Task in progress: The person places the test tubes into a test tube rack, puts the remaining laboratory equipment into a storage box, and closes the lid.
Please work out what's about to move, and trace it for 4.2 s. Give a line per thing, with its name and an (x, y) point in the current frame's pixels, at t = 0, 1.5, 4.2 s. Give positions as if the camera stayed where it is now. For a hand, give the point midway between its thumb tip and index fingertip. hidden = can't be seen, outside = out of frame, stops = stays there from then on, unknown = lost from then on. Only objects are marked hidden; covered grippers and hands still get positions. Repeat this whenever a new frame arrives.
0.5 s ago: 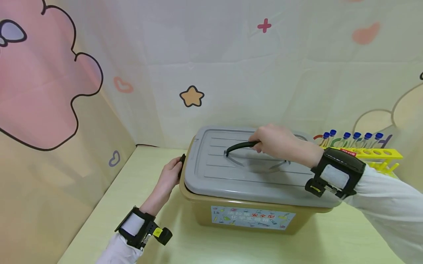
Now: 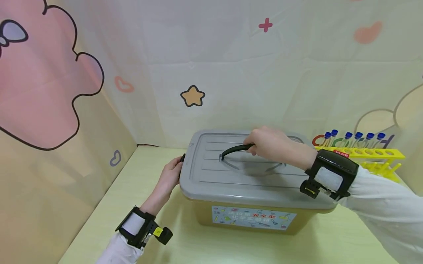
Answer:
left hand: (189, 158) (189, 159) (198, 156)
right hand: (249, 151) (250, 173) unknown

